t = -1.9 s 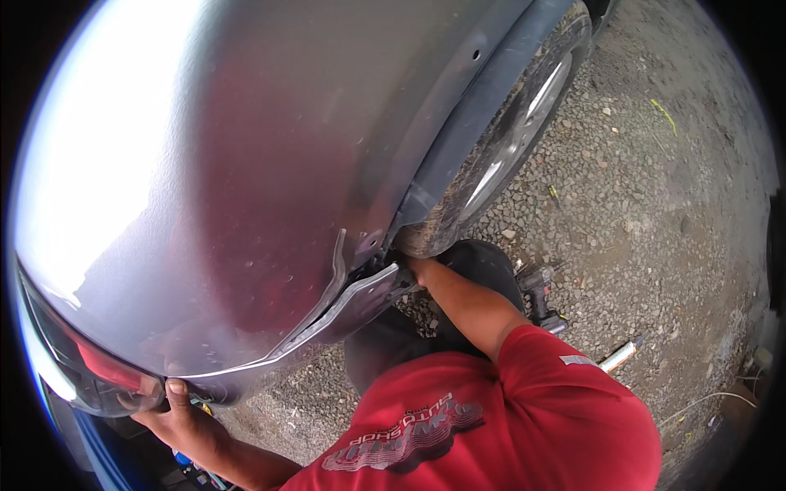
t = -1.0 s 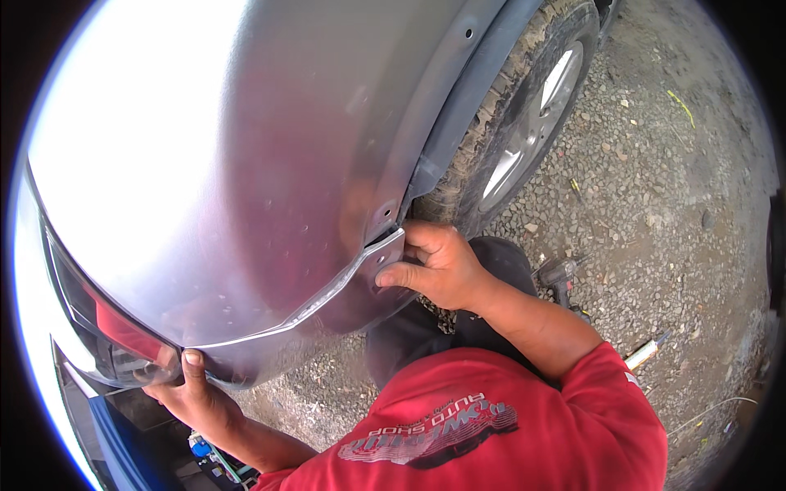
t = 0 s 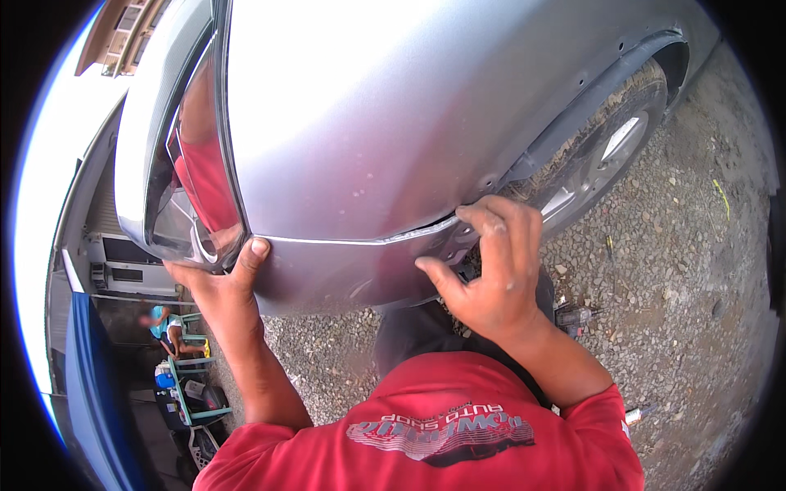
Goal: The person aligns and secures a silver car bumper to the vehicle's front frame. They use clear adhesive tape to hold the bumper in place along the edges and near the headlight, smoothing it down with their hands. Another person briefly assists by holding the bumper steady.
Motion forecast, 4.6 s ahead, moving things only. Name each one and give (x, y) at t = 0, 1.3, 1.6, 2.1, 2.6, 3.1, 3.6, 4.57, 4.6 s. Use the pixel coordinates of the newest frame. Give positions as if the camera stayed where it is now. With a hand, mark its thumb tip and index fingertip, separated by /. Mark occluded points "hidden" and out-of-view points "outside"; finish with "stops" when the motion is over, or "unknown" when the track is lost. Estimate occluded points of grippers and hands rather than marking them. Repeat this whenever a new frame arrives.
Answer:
silver car bumper: (344, 275) (347, 273) (330, 278) (320, 280) (315, 283) (331, 284) (323, 289) (349, 279) (342, 284)
left hand: (258, 236)/(186, 218) (261, 231)/(192, 214) (261, 234)/(191, 219) (273, 245)/(182, 235) (281, 245)/(186, 239) (258, 249)/(183, 234) (250, 255)/(186, 236) (208, 241)/(201, 239) (204, 246)/(203, 247)
right hand: (435, 260)/(466, 212) (392, 338)/(399, 315) (383, 351)/(414, 322) (391, 362)/(406, 334) (303, 417)/(321, 401) (372, 408)/(377, 381) (387, 364)/(419, 339) (431, 234)/(437, 222) (425, 237)/(433, 226)

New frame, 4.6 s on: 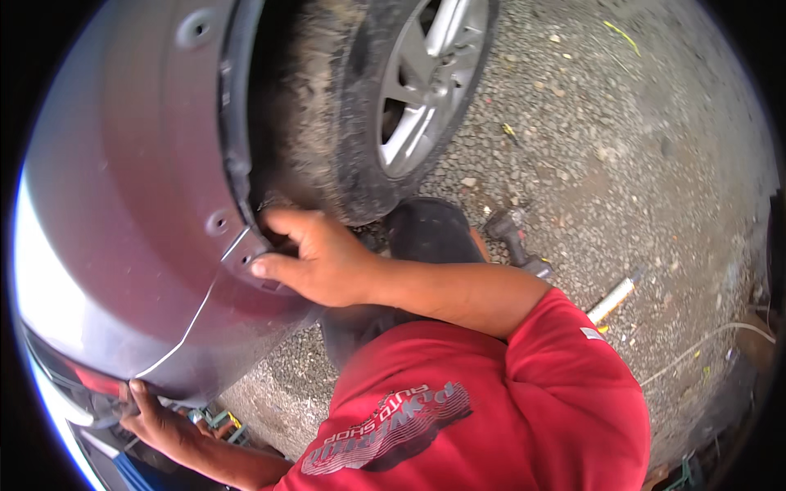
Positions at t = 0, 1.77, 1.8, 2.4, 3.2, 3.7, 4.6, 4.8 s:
silver car bumper: (227, 344) (193, 341) stops
left hand: (126, 374)/(131, 369) (158, 322)/(117, 386) (158, 322)/(117, 387) (160, 323)/(117, 395) (149, 326)/(114, 387) (147, 312)/(118, 385) (300, 348)/(276, 343) (345, 342)/(339, 336)
right hand: (258, 267)/(263, 249) (276, 372)/(194, 338) (272, 370)/(189, 330) (234, 439)/(232, 434) (233, 440)/(231, 442) (231, 340)/(148, 321) (214, 353)/(139, 311) (212, 349)/(136, 302)

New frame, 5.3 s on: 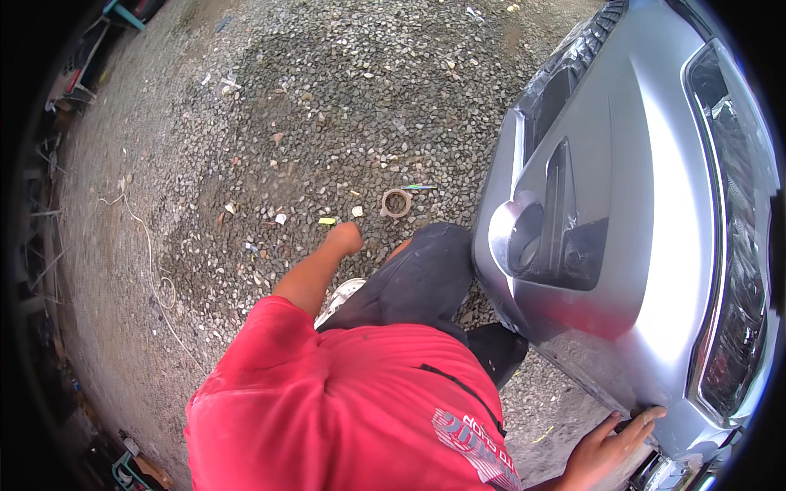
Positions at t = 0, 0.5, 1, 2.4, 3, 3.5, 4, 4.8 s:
roll of clear adhesive tape: (395, 203) (395, 203) (396, 203) outside (439, 106) (369, 223) (412, 187) (441, 182)
left hand: (354, 241)/(356, 237) (373, 235)/(376, 222) (391, 233)/(393, 208) (333, 7)/outside (417, 98)/(425, 79) (351, 214)/(351, 196) (397, 157)/(405, 117) (423, 141)/(428, 124)
right hand: (623, 416)/(661, 408) (619, 417)/(663, 405) (615, 418)/(662, 409) (610, 403)/(658, 397) (610, 395)/(658, 392) (616, 404)/(659, 397) stops

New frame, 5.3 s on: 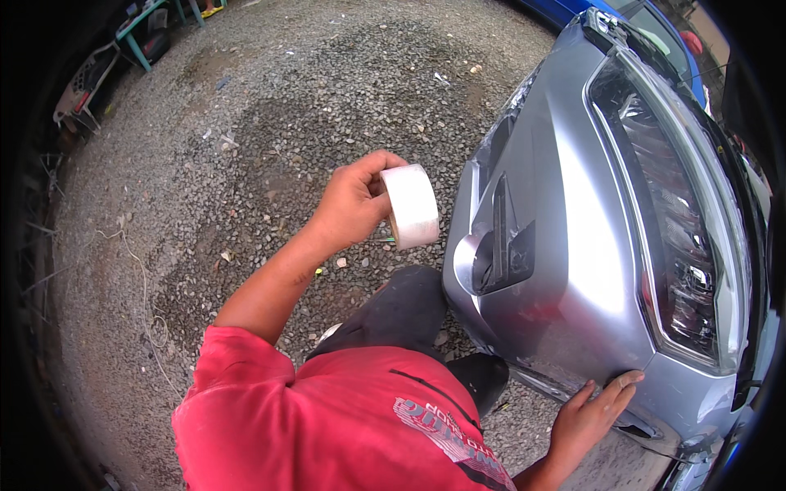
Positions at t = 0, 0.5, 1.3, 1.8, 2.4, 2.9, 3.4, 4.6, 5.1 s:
roll of clear adhesive tape: (410, 206) (421, 185) (414, 181) (407, 176) (405, 175) (406, 179) (413, 188) (388, 325) (384, 332)
left hand: (400, 194)/(409, 170) (406, 189)/(414, 170) (415, 184)/(421, 167) (408, 180)/(415, 171) (405, 175)/(412, 175) (416, 187)/(421, 184) (430, 196)/(428, 180) (383, 341)/(400, 311) (383, 334)/(390, 317)

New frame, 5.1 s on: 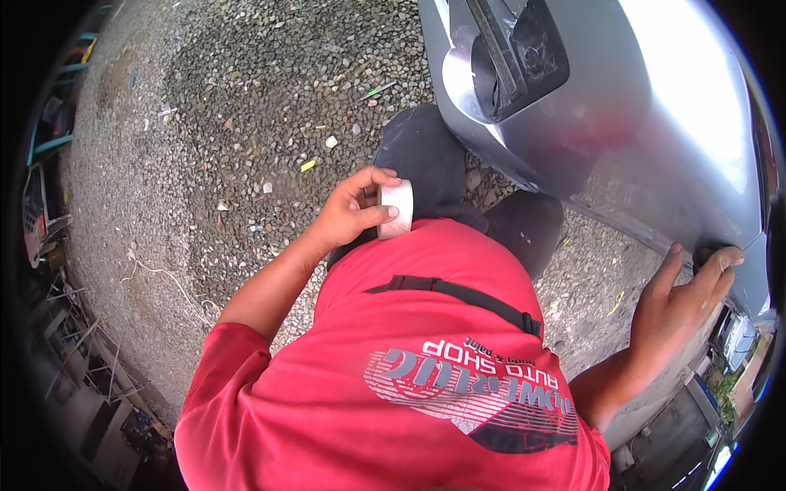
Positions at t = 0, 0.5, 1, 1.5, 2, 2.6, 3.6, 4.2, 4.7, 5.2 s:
roll of clear adhesive tape: (393, 209) (382, 212) (378, 217) (377, 219) (376, 218) (382, 211) (388, 211) (390, 203) (590, 291) (655, 310)
left hand: (392, 213)/(394, 188) (365, 220)/(384, 188) (355, 226)/(389, 199) (351, 221)/(388, 196) (344, 227)/(381, 204) (359, 216)/(371, 197) (377, 189)/(374, 184) (373, 172)/(371, 172) (574, 257)/(582, 260) (705, 233)/(724, 244)
right hand: (688, 245)/(738, 239) (690, 245)/(739, 238) (689, 245)/(737, 238) (689, 244)/(736, 238) (688, 243)/(737, 238) (688, 245)/(737, 240) (689, 249)/(736, 240) (673, 255)/(735, 245) (656, 241)/(726, 234) (660, 240)/(715, 218)

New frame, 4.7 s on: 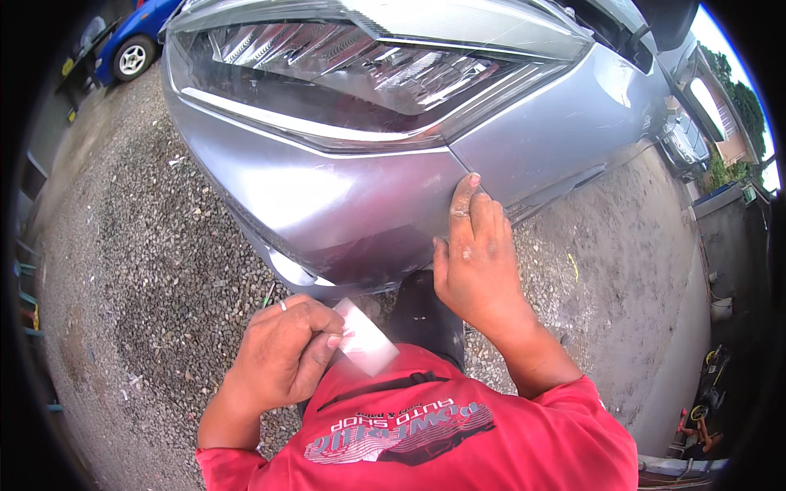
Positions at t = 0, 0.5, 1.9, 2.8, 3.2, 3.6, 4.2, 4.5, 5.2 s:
roll of clear adhesive tape: (365, 339) (426, 303) (515, 221) (482, 198) (519, 155) hidden hidden hidden hidden
left hand: (334, 334)/(332, 333) (416, 219)/(430, 206) (417, 218)/(429, 159) (424, 191)/(450, 155) (423, 193)/(450, 167) (412, 195)/(455, 173) (405, 202)/(441, 168) (421, 222)/(425, 186) (419, 224)/(468, 166)
right hand: (446, 244)/(474, 173) (444, 241)/(456, 178) (527, 267)/(529, 219) (495, 231)/(480, 200) (520, 168)/(534, 151) (522, 131)/(529, 143) (506, 140)/(517, 143) (510, 135)/(520, 139) (529, 130)/(540, 131)

